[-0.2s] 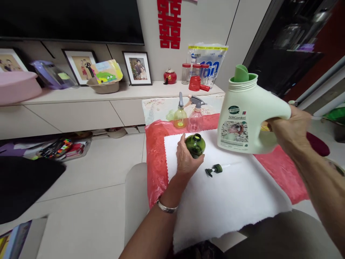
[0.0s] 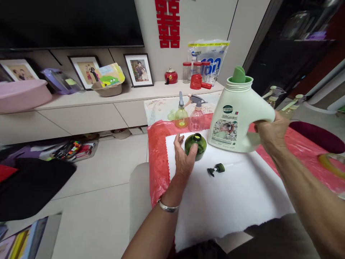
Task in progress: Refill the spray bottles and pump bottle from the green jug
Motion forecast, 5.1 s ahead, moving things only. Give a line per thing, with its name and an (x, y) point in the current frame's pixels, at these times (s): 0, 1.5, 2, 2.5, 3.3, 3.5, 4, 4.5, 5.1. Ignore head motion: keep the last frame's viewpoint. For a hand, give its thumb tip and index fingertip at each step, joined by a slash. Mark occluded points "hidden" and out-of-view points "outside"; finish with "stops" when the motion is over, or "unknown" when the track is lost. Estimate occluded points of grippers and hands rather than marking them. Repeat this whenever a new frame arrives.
dark green pump head with tube: (218, 168) (214, 175) (251, 168) (254, 154) (205, 124) (205, 125) (200, 131) (200, 137) (201, 134)
right hand: (253, 121)/(254, 117) (222, 176)/(212, 169) (247, 175)/(247, 160) (252, 163)/(250, 146) (202, 129)/(202, 119) (201, 131)/(201, 120) (196, 139)/(195, 130) (198, 143)/(196, 131) (197, 141)/(197, 132)

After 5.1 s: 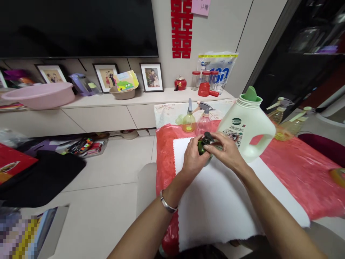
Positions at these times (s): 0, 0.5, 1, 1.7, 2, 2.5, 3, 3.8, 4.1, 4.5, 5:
right hand: (205, 145)/(204, 136) (202, 143)/(207, 141) (201, 142)/(210, 143) (201, 145)/(207, 141) stops

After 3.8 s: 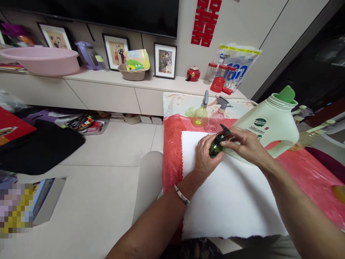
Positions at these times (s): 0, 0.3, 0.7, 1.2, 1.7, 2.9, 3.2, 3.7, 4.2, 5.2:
round dark green pump bottle: (216, 147) (216, 147) (216, 147) (216, 147) (215, 147) (217, 147) (217, 147) (215, 147) (213, 147) (238, 139)
dark green pump head with tube: (224, 133) (225, 133) (225, 133) (225, 134) (225, 136) (225, 136) (225, 135) (225, 136) (225, 136) (266, 110)
left hand: (222, 151)/(218, 136) (222, 151)/(218, 136) (222, 151)/(218, 136) (222, 150)/(218, 136) (223, 150)/(217, 134) (224, 151)/(217, 132) (223, 150)/(218, 133) (221, 151)/(214, 133) (221, 157)/(204, 133) (229, 160)/(215, 136)
right hand: (220, 142)/(222, 140) (221, 143)/(221, 139) (220, 143)/(221, 139) (221, 145)/(221, 138) (221, 145)/(221, 139) (223, 147)/(221, 137) (221, 145)/(219, 135) (217, 144)/(218, 136) (216, 145)/(216, 137) (248, 137)/(244, 122)

